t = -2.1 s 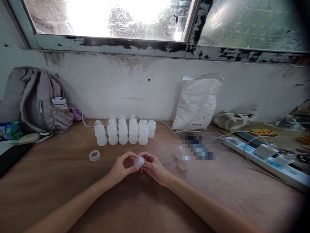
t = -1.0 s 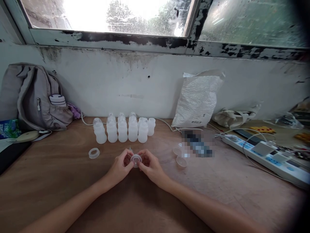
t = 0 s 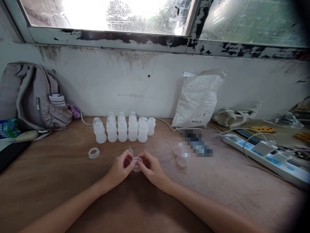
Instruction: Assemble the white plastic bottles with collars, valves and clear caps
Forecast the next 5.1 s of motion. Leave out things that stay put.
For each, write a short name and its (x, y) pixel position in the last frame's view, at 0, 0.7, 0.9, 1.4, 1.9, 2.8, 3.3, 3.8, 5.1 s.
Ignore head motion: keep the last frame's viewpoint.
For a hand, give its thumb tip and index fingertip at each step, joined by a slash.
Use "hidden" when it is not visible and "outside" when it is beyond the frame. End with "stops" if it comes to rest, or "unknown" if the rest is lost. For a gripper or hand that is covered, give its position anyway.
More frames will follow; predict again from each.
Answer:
white collar with clear valve: (137, 164) (136, 165) (136, 167) (136, 169) (136, 163) (133, 169) (134, 170) (133, 167) (134, 160)
left hand: (136, 161)/(133, 162) (136, 161)/(133, 163) (136, 163)/(133, 164) (136, 165)/(133, 166) (134, 164)/(134, 161) (131, 168)/(130, 167) (132, 167)/(131, 168) (131, 164)/(131, 165) (138, 161)/(138, 156)
right hand: (138, 161)/(137, 162) (137, 163)/(137, 164) (138, 163)/(137, 165) (139, 166)/(139, 167) (140, 165)/(138, 159) (138, 175)/(133, 168) (139, 165)/(138, 164) (139, 156)/(140, 161) (141, 153)/(142, 158)

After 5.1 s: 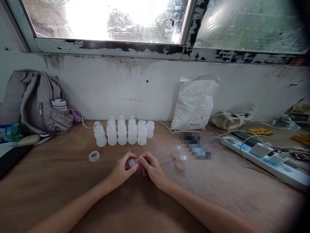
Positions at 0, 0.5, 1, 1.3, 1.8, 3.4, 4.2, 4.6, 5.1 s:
white collar with clear valve: (133, 163) (134, 167) (133, 167) (133, 168) (127, 160) (151, 167) (150, 168) (150, 164) (151, 156)
white plastic bottle: (141, 124) (141, 124) (143, 124) (143, 118) (144, 157) (149, 179) (149, 181) (148, 177) (146, 180)
left hand: (138, 164)/(138, 159) (137, 166)/(137, 162) (136, 167)/(136, 162) (136, 167)/(137, 163) (127, 157)/(128, 154) (151, 169)/(154, 159) (150, 174)/(152, 160) (156, 178)/(148, 156) (154, 180)/(156, 176)
right hand: (141, 156)/(141, 161) (154, 118)/(154, 120) (142, 122)/(143, 121) (146, 109)/(147, 110) (149, 143)/(151, 145) (149, 155)/(146, 165) (148, 156)/(146, 166) (154, 146)/(152, 152) (152, 163)/(145, 153)

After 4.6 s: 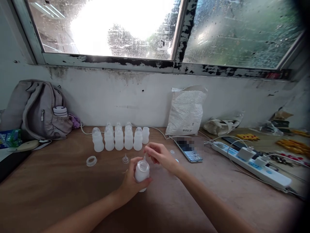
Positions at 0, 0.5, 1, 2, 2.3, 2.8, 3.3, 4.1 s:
white collar with clear valve: (143, 166) (144, 159) (145, 158) (139, 154) (140, 155) (141, 157) (144, 159) (147, 164)
white plastic bottle: (142, 179) (140, 182) (139, 184) (135, 174) (137, 174) (138, 177) (141, 185) (143, 191)
left hand: (149, 179)/(142, 159) (147, 181)/(149, 178) (143, 180)/(149, 180) (141, 173)/(142, 169) (144, 173)/(144, 171) (147, 177)/(147, 172) (147, 183)/(150, 176) (149, 195)/(154, 187)
right hand: (146, 149)/(145, 155) (144, 164)/(139, 156) (144, 161)/(140, 159) (142, 156)/(137, 150) (140, 156)/(137, 153) (139, 160)/(133, 154) (142, 160)/(134, 157) (137, 167)/(133, 158)

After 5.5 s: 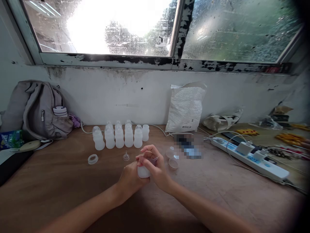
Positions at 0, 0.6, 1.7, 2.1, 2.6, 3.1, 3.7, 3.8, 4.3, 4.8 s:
white collar with clear valve: (147, 161) (140, 153) (138, 125) stops
white plastic bottle: (143, 172) (139, 169) (138, 131) stops
white collar ring: (93, 159) (93, 159) (93, 159) (93, 159) (93, 159) (94, 159) (95, 160) (102, 160) (132, 156) (129, 156)
clear silicone valve: (126, 157) (126, 157) (126, 157) (126, 157) (126, 157) (126, 157) (128, 157) (131, 157) (140, 157) (137, 160)
left hand: (146, 174)/(145, 163) (149, 170)/(146, 162) (122, 145)/(123, 147) (123, 145)/(124, 148) (124, 147)/(125, 150) (107, 156)/(108, 158) (100, 161)/(99, 155) (105, 162)/(104, 155) (134, 161)/(132, 153) (132, 160)/(130, 153)
right hand: (142, 157)/(143, 153) (141, 150)/(142, 150) (137, 124)/(138, 122) (136, 125)/(137, 124) (151, 125)/(149, 124) (147, 167)/(143, 166) (126, 158)/(125, 154) (129, 158)/(128, 153) (138, 160)/(136, 155) (135, 164)/(132, 159)

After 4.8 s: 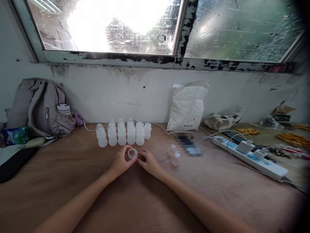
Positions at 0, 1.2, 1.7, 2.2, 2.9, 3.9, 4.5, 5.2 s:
white collar with clear valve: (139, 124) (145, 112) (143, 148) (142, 148) (148, 153) (143, 157) (150, 160) (140, 149)
white plastic bottle: (139, 128) (142, 122) (139, 162) (138, 162) (136, 161) (129, 159) (132, 162) (128, 154)
white collar ring: (132, 153) (127, 158) stops
clear plastic cap: (172, 150) (172, 150) (169, 149) (146, 137) (152, 150) (148, 157) (155, 160) (146, 148)
left hand: (135, 157)/(133, 150) (133, 150)/(126, 137) (143, 166)/(141, 159) (142, 163)/(142, 158) (138, 160)/(135, 152) (119, 149)/(126, 154) (118, 150)/(126, 156) (119, 145)/(123, 150)
right hand: (137, 161)/(135, 156) (145, 106)/(145, 108) (168, 146)/(166, 142) (148, 132)/(145, 131) (147, 133)/(148, 146) (142, 140)/(141, 151) (147, 141)/(146, 154) (144, 156)/(140, 146)

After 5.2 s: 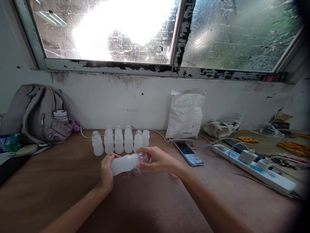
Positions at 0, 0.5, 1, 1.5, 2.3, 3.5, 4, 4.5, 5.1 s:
white collar with clear valve: (137, 159) (136, 157) (158, 120) (140, 125) (138, 131) stops
white plastic bottle: (123, 164) (121, 164) (143, 121) (138, 132) (137, 135) stops
white collar ring: (125, 173) (125, 173) (125, 173) (124, 167) (123, 166) (123, 167) (130, 168) (132, 173) (132, 176)
clear plastic cap: (142, 158) (144, 155) (164, 120) (141, 120) (138, 127) stops
left hand: (114, 155)/(118, 160) (110, 156)/(116, 159) (123, 158)/(120, 149) (124, 161)/(123, 156) (124, 162)/(123, 157) (126, 171)/(129, 161) (132, 173)/(132, 159) (135, 179)/(137, 168) (135, 183)/(134, 172)
right hand: (140, 167)/(136, 156) (137, 166)/(133, 155) (160, 122)/(160, 115) (139, 123)/(141, 118) (135, 127)/(137, 126) (137, 173)/(136, 168) (135, 177)/(134, 174) (143, 177)/(136, 164) (143, 176)/(136, 166)

